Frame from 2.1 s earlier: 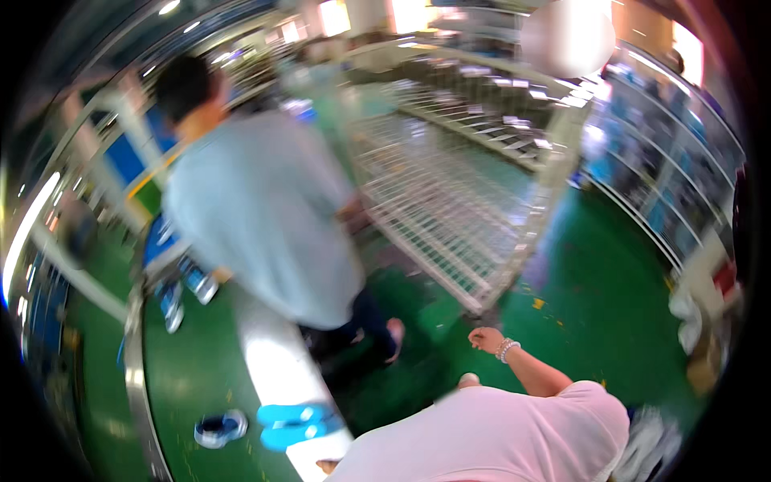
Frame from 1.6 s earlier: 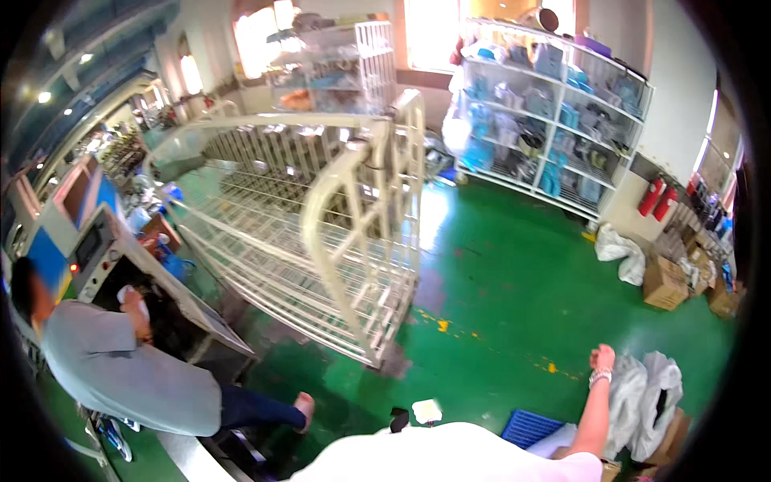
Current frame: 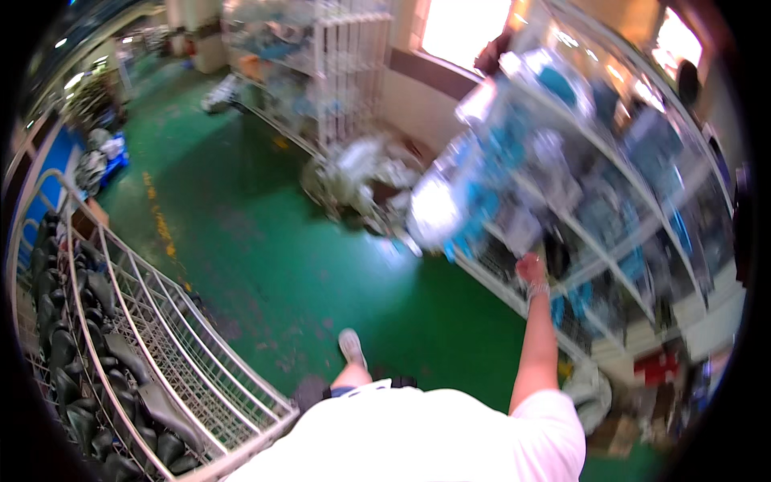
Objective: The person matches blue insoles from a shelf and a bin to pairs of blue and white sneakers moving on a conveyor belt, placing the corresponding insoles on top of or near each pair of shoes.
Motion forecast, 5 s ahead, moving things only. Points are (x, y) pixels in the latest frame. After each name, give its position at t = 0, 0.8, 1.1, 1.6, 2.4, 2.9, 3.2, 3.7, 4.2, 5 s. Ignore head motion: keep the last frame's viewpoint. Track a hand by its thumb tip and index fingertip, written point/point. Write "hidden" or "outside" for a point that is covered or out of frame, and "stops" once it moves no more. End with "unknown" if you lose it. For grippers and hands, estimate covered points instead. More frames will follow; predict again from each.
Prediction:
stack of blue insoles: hidden (283, 55) (283, 55) (283, 55) (275, 65) (270, 71) (244, 115) (313, 164) (401, 281) (535, 414)
stack of blue insoles: hidden hidden (289, 53) (289, 53) (280, 64) (273, 72) (242, 176) hidden hidden hidden
left hand: (289, 429)/(287, 429) (270, 301)/(261, 307) (243, 259)/(246, 263) (260, 71)/(259, 77) (292, 82)/(295, 87) (265, 90)/(272, 91) (253, 120)/(254, 128) (316, 170)/(313, 180) (407, 271)/(399, 285) (538, 406)/(527, 408)
right hand: (526, 270)/(524, 270) (306, 130)/(305, 136) (256, 91)/(253, 95) (292, 68)/(298, 80) (300, 75)/(304, 86) (281, 93)/(286, 103) (244, 199)/(248, 212) (172, 229)/(167, 233) (205, 305)/(200, 303) (423, 479)/(413, 476)

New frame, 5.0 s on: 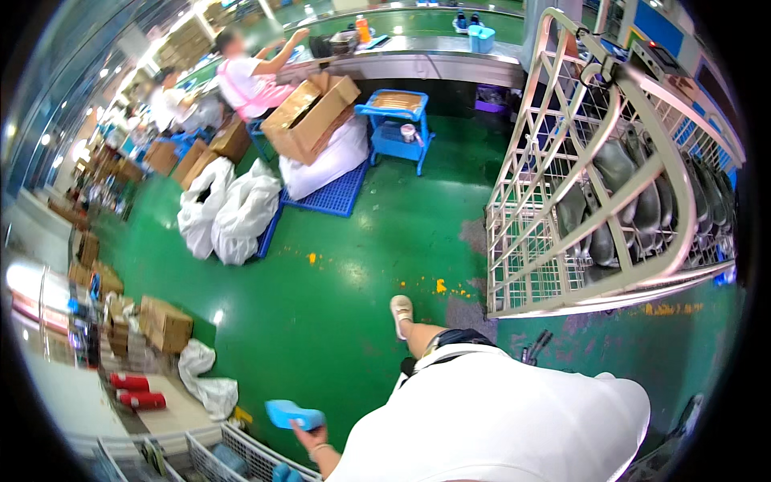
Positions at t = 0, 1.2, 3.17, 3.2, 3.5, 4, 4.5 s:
stack of blue insoles: (294, 416) (413, 49) (446, 40) (447, 40) (454, 42) stops
stack of blue insoles: hidden (481, 100) (469, 49) (470, 49) (473, 47) (466, 34) (466, 34)
blue and white sneaker: hidden (460, 31) (460, 31) (460, 31) (460, 31) (457, 33) (445, 37)
left hand: (292, 421)/(301, 413) (406, 66)/(413, 72) (453, 50)/(454, 58) (454, 50)/(456, 57) (460, 56)/(462, 63) (458, 38)/(457, 34) (443, 37)/(441, 28)
right hand: (394, 337)/(397, 328) (487, 122)/(494, 136) (476, 57)/(480, 62) (477, 57)/(481, 63) (481, 61)/(484, 66) (456, 58)/(468, 49) (454, 35)/(457, 33)

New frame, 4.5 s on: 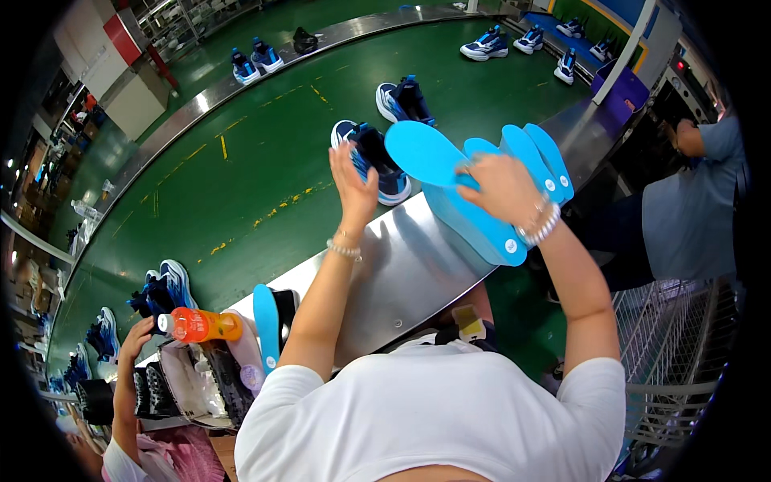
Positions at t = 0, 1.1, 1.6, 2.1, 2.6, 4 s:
blue and white sneaker: (371, 163) (363, 162) (355, 173) (341, 176) (340, 174) (328, 177)
blue and white sneaker: (404, 105) (404, 105) (404, 105) (404, 105) (404, 105) (374, 163)
left hand: (375, 170)/(355, 147) (355, 154)/(351, 140) (360, 166)/(356, 159) (324, 181)/(320, 183) (333, 188)/(329, 191) (365, 133)/(354, 130)
right hand: (465, 191)/(465, 175) (348, 160)/(347, 153) (409, 275)/(404, 270) (402, 283)/(399, 283) (472, 227)/(471, 220) (457, 163)/(455, 159)

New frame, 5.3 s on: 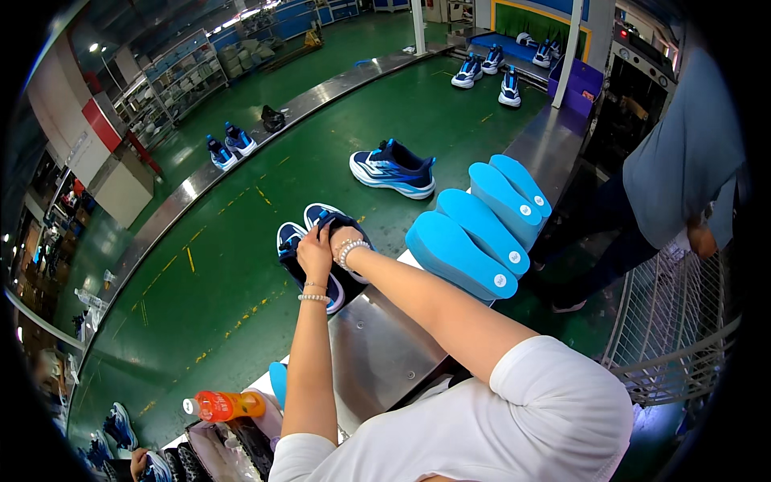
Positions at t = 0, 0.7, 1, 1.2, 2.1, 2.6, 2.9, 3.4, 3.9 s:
blue and white sneaker: (340, 241) (337, 241) (339, 239) (337, 247) (329, 255) (325, 263) stops
blue and white sneaker: (393, 170) (393, 170) (393, 170) (393, 170) (393, 170) (393, 170) (377, 186) (362, 230) (358, 228)
left hand: (326, 225)/(321, 233) (325, 229)/(319, 236) (325, 229)/(321, 228) (337, 244)/(337, 243) (345, 262)/(344, 268) (391, 209)/(385, 191) (402, 194)/(391, 194) (368, 235)/(365, 232) (335, 205)/(327, 208)
right hand: (328, 244)/(334, 241) (324, 250)/(331, 248) (348, 269)/(345, 263) (400, 309)/(396, 306) (419, 320)/(415, 319) (455, 272)/(455, 246) (450, 277)/(452, 249) (459, 271)/(464, 241) (439, 245)/(445, 219)

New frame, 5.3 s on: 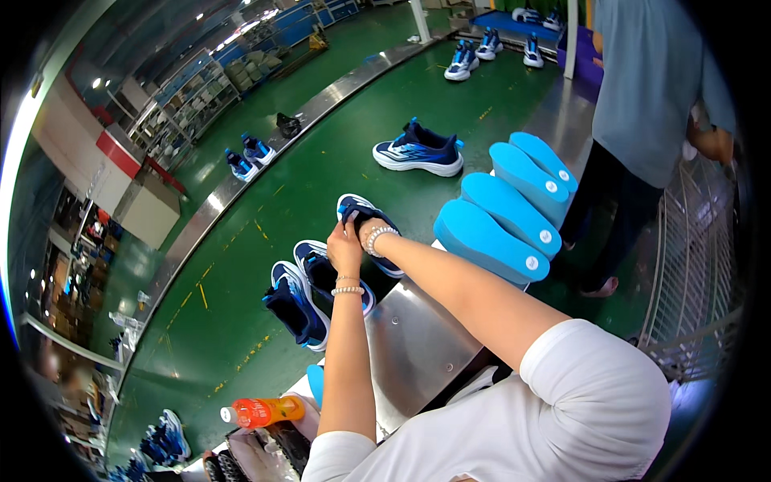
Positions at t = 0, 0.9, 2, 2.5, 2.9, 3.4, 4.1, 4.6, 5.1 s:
blue and white sneaker: (370, 234) (352, 247) (341, 257) stops
blue and white sneaker: (418, 151) (418, 151) (401, 164) (393, 193) (383, 226) (376, 228) (380, 226) (376, 226) (369, 222)
blue insole: hidden hidden hidden hidden (473, 176) (395, 208) hidden hidden hidden
left hand: (347, 221)/(345, 228) (349, 235)/(349, 233) (426, 185)/(416, 164) (415, 206)/(402, 204) (375, 216)/(354, 198) (355, 201)/(350, 214) (366, 203)/(364, 212) (360, 206)/(357, 216) (398, 222)/(395, 222)
right hand: (357, 240)/(361, 238) (457, 315)/(450, 312) (503, 230)/(509, 200) (507, 233)/(509, 201) (493, 196)/(494, 176) (398, 201)/(394, 205) (380, 221)/(373, 207) (375, 228)/(376, 223) (502, 230)/(499, 205)

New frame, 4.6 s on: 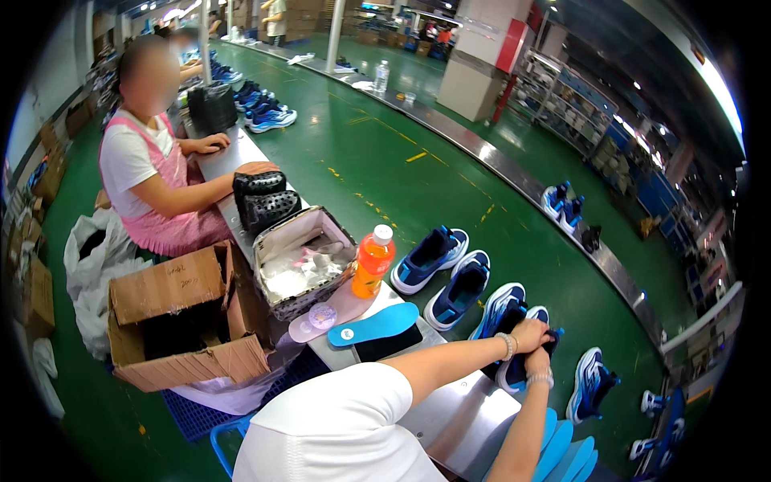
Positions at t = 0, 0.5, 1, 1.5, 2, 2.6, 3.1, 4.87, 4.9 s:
blue and white sneaker: (526, 349) (524, 340) (502, 327) (500, 318) stops
blue and white sneaker: (590, 386) (590, 386) (590, 386) (590, 386) (580, 374) (539, 359) (530, 352) (512, 334) (516, 338)
blue insole: hidden hidden hidden hidden hidden (500, 428) (510, 441) hidden hidden
left hand: (548, 336)/(538, 333) (524, 365)/(523, 362) (489, 337)/(486, 337) (498, 311)/(497, 306) (566, 393)/(566, 382) (528, 364)/(533, 355) (549, 333)/(541, 326) (542, 328)/(540, 325) (536, 323)/(536, 319)
right hand: (523, 348)/(525, 347) (521, 456)/(542, 450) (508, 438)/(529, 434) (499, 448)/(527, 443) (484, 439)/(520, 431) (473, 451)/(515, 437) (485, 459)/(525, 448) (523, 323)/(527, 321) (514, 321)/(518, 317)

